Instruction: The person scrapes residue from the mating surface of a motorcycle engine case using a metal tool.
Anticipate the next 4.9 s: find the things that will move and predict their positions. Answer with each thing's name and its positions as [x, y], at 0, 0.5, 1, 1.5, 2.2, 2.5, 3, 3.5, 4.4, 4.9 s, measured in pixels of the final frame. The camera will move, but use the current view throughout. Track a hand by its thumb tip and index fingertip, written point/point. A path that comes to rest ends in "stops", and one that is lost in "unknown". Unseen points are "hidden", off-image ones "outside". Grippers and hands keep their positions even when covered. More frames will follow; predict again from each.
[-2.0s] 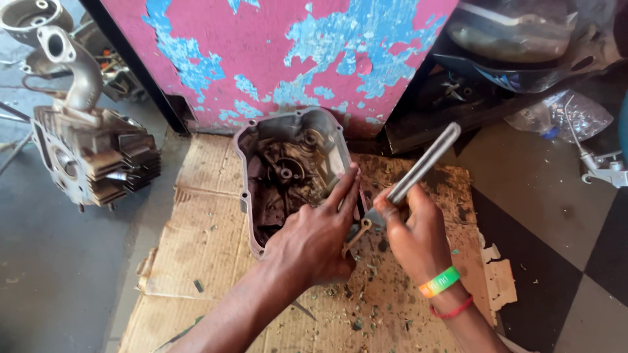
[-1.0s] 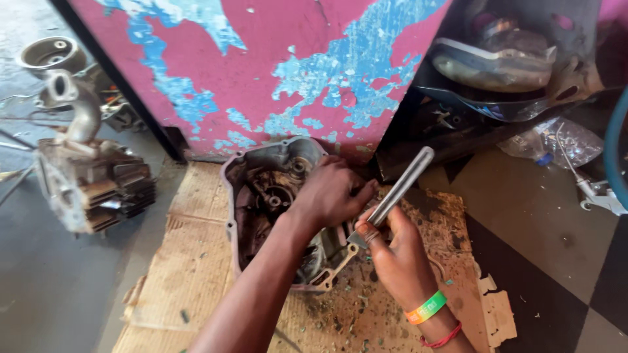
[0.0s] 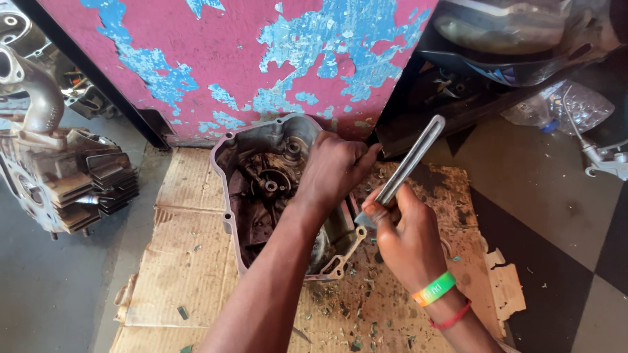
metal scraper with long handle: [401, 172] [415, 173] [389, 163] [400, 164] [399, 162] [401, 162] [393, 159] [401, 164] [392, 158] [401, 173]
left hand: [378, 147]/[356, 164] [382, 143]/[367, 162] [374, 137]/[358, 165] [374, 137]/[348, 162] [364, 129]/[351, 150] [365, 126]/[351, 152] [365, 125]/[352, 151] [366, 126]/[354, 152] stops
right hand: [368, 204]/[371, 199] [378, 206]/[383, 200] [355, 203]/[362, 188] [360, 200]/[365, 194] [365, 197]/[368, 193] [367, 197]/[369, 195] [368, 195]/[368, 194] [367, 199]/[369, 198] [364, 196]/[370, 196] [368, 202]/[372, 201]

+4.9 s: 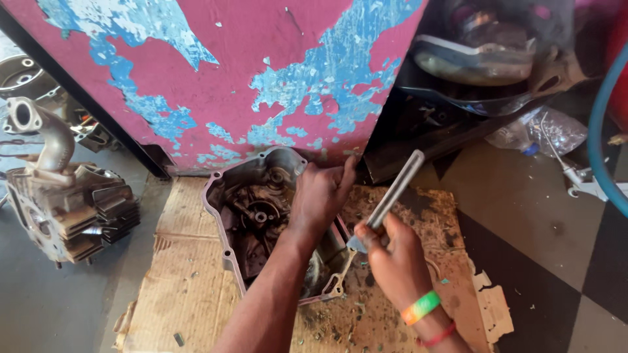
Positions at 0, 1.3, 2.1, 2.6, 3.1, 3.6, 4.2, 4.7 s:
metal scraper with long handle: [389, 200] [383, 193] [395, 203] [389, 187] [390, 200] [390, 192] [382, 191] [387, 195]

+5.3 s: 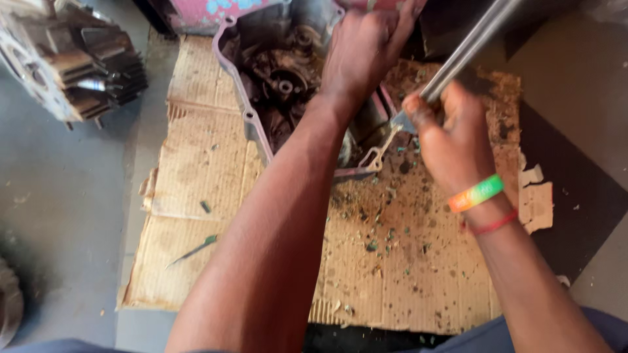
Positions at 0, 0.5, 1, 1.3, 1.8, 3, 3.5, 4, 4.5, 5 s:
metal scraper with long handle: [455, 59] [457, 55] [451, 66] [455, 73] [441, 66] [455, 59] [451, 60] [457, 53] [447, 60] [458, 58]
left hand: [411, 10]/[396, 41] [409, 20]/[398, 40] [405, 18]/[387, 55] [407, 20]/[386, 57] [409, 19]/[386, 55] [417, 19]/[394, 53] [413, 18]/[390, 53] [410, 8]/[389, 43] outside/[388, 46] outside/[389, 40]
right hand: [408, 101]/[411, 101] [406, 106]/[410, 105] [405, 110]/[406, 92] [411, 108]/[422, 88] [399, 104]/[404, 97] [410, 95]/[418, 89] [406, 98]/[414, 89] [405, 94]/[414, 85] [400, 102]/[409, 95] [408, 94]/[416, 87]

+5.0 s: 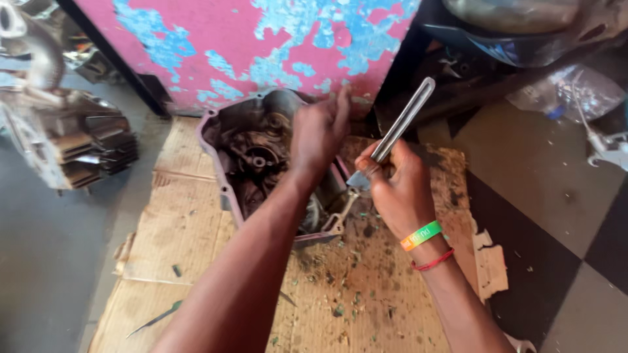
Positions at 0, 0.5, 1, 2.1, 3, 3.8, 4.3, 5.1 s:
metal scraper with long handle: [394, 133] [391, 139] [397, 143] [399, 163] [381, 175] [394, 139] [387, 146] [396, 145]
left hand: [348, 89]/[343, 117] [346, 89]/[340, 115] [349, 86]/[341, 115] [349, 91]/[340, 121] [349, 87]/[339, 117] [359, 98]/[345, 125] [361, 102]/[347, 129] [365, 106]/[349, 134]
right hand: [359, 160]/[365, 155] [361, 170]/[365, 167] [359, 164]/[364, 164] [367, 168]/[371, 173] [363, 192]/[360, 187] [357, 168]/[362, 164] [356, 170]/[363, 165] [362, 173]/[368, 171]

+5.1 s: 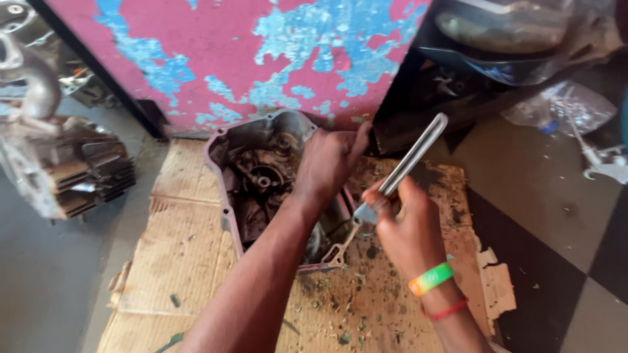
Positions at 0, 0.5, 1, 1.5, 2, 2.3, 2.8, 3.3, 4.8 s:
metal scraper with long handle: [401, 168] [399, 165] [399, 165] [401, 167] [401, 167] [398, 170] [398, 172] [394, 169] [360, 184]
right hand: [368, 197]/[374, 195] [377, 203]/[372, 192] [376, 201]/[370, 191] [378, 204]/[374, 194] [374, 202]/[371, 195] [364, 201]/[370, 197] [361, 196]/[370, 196] [364, 194]/[368, 191] [366, 215]/[352, 206]

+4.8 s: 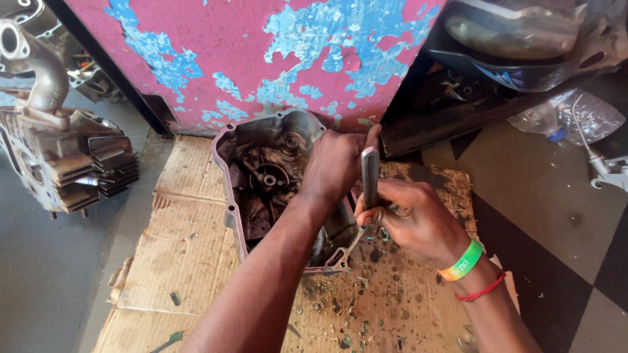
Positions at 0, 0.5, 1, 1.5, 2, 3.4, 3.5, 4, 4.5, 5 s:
metal scraper with long handle: [370, 184] [415, 168] [404, 180] [418, 181] [417, 176] [418, 184] [418, 189] [419, 182] [411, 186] [410, 164]
left hand: [379, 132]/[364, 159] [379, 133]/[361, 160] [378, 130]/[360, 157] [380, 126]/[364, 153] [383, 129]/[368, 151] [388, 133]/[373, 153] [387, 130]/[371, 154] [383, 131]/[368, 151] [380, 128]/[367, 152] [363, 120]/[352, 147]
right hand: [375, 215]/[362, 206] [382, 197]/[382, 194] [370, 205]/[372, 201] [379, 203]/[380, 205] [376, 199]/[382, 203] [383, 201]/[383, 202] [384, 209]/[384, 212] [383, 197]/[385, 205] [378, 201]/[385, 203] [379, 187]/[387, 200]

